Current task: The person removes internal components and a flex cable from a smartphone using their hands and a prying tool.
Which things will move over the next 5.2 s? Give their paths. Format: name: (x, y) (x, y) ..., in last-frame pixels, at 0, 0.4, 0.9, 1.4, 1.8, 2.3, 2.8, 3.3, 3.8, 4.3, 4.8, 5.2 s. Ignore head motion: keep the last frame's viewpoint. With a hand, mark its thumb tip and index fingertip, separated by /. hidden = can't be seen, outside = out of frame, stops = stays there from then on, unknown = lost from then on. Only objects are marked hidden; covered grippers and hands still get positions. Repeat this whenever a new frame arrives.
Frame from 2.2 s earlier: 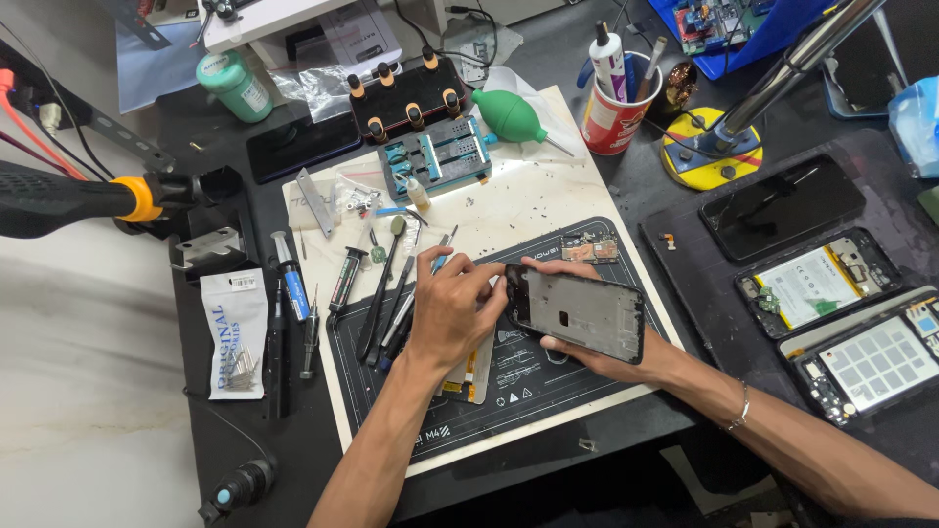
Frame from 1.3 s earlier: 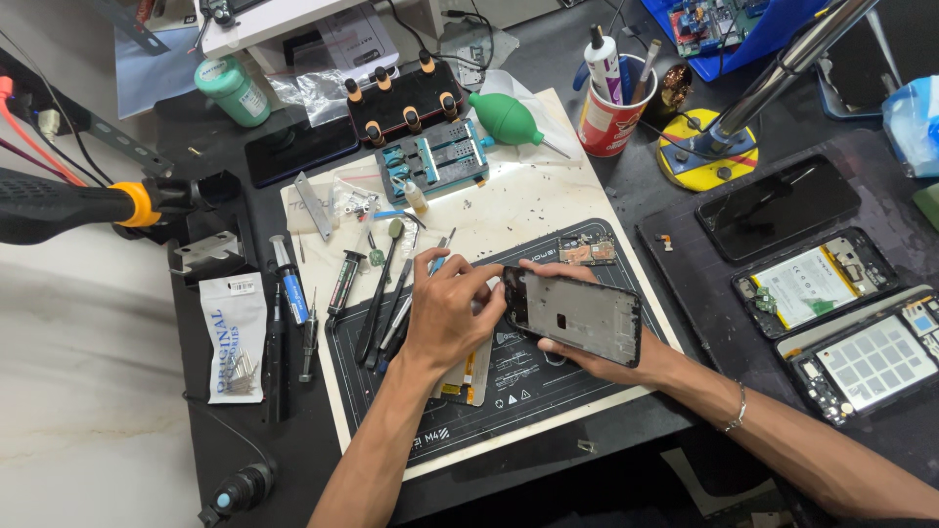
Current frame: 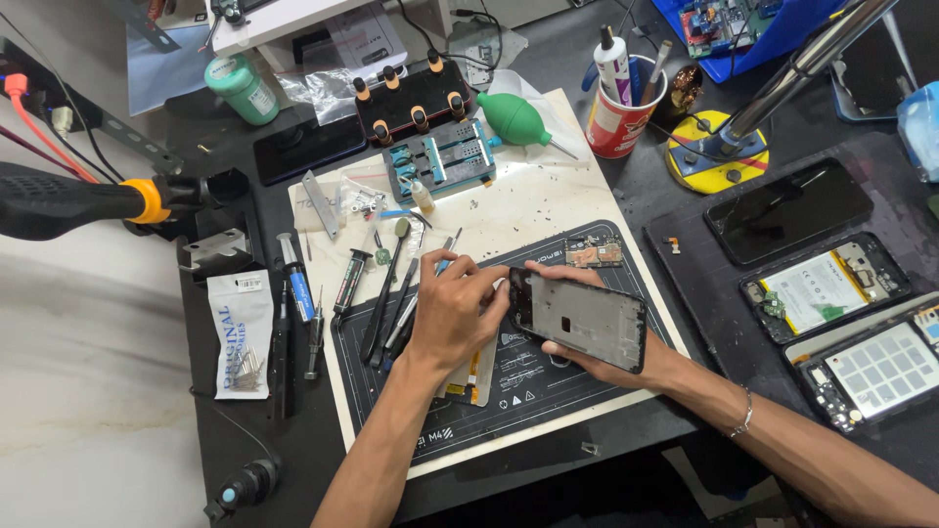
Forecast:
left hand: (505, 287)/(506, 274) (506, 284)/(506, 278) (505, 283)/(505, 276) (503, 280)/(503, 271) (505, 290)/(507, 275) (508, 280)/(504, 279) (507, 280)/(504, 278) (502, 277)/(495, 289) (505, 285)/(505, 272) (508, 276)/(507, 275) (511, 279)/(509, 272) (507, 278)/(501, 281)

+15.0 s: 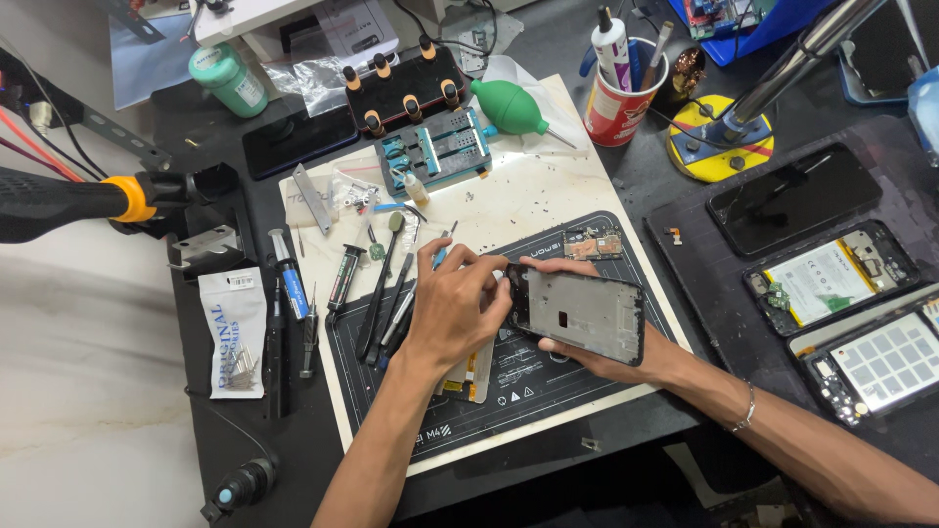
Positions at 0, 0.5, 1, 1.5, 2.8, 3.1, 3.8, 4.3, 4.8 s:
black smartphone frame with silver metal plate: (577, 314) (577, 313) (575, 312) (581, 312) (586, 300) (582, 305) (584, 288) (587, 276) (586, 275)
left hand: (504, 285)/(504, 271) (506, 283)/(505, 271) (505, 274)/(505, 268) (505, 278)/(503, 274) (495, 274)/(501, 268) (500, 280)/(500, 277) (495, 281)/(495, 280) (492, 283)/(495, 281) (478, 275)/(477, 277)
right hand: (539, 352)/(534, 270) (541, 351)/(536, 270) (542, 351)/(537, 270) (543, 353)/(536, 272) (544, 345)/(545, 266) (542, 347)/(541, 271) (554, 344)/(543, 252) (563, 332)/(544, 239) (564, 332)/(543, 243)

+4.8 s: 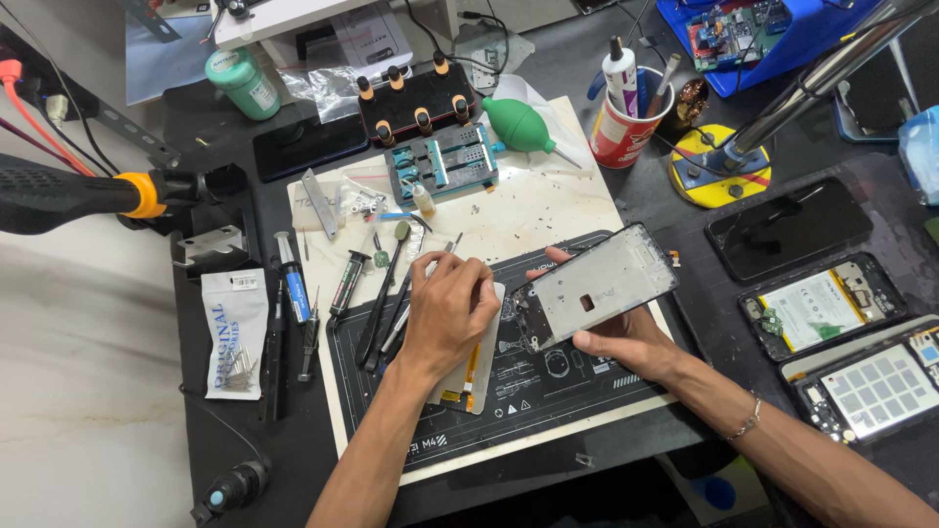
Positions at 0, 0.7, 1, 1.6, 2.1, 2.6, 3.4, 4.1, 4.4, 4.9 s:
black smartphone frame with silver metal plate: (594, 287) (596, 279) (594, 281) (592, 279) (584, 271) (581, 271) (575, 260) (564, 263) stops
left hand: (488, 283)/(486, 285) (509, 297)/(505, 297) (508, 301)/(510, 294) (508, 304)/(510, 296) (511, 307)/(511, 303) (512, 309)/(512, 305) (518, 311)/(516, 304) (525, 314)/(519, 304) (524, 312)/(519, 304) (517, 310)/(515, 304)
right hand: (572, 342)/(552, 254) (579, 326)/(565, 246) (576, 333)/(558, 247) (576, 329)/(561, 251) (578, 324)/(554, 269) (578, 322)/(552, 270) (591, 294)/(553, 275) (591, 286)/(544, 288) (589, 287)/(545, 290) (592, 288)/(554, 278)

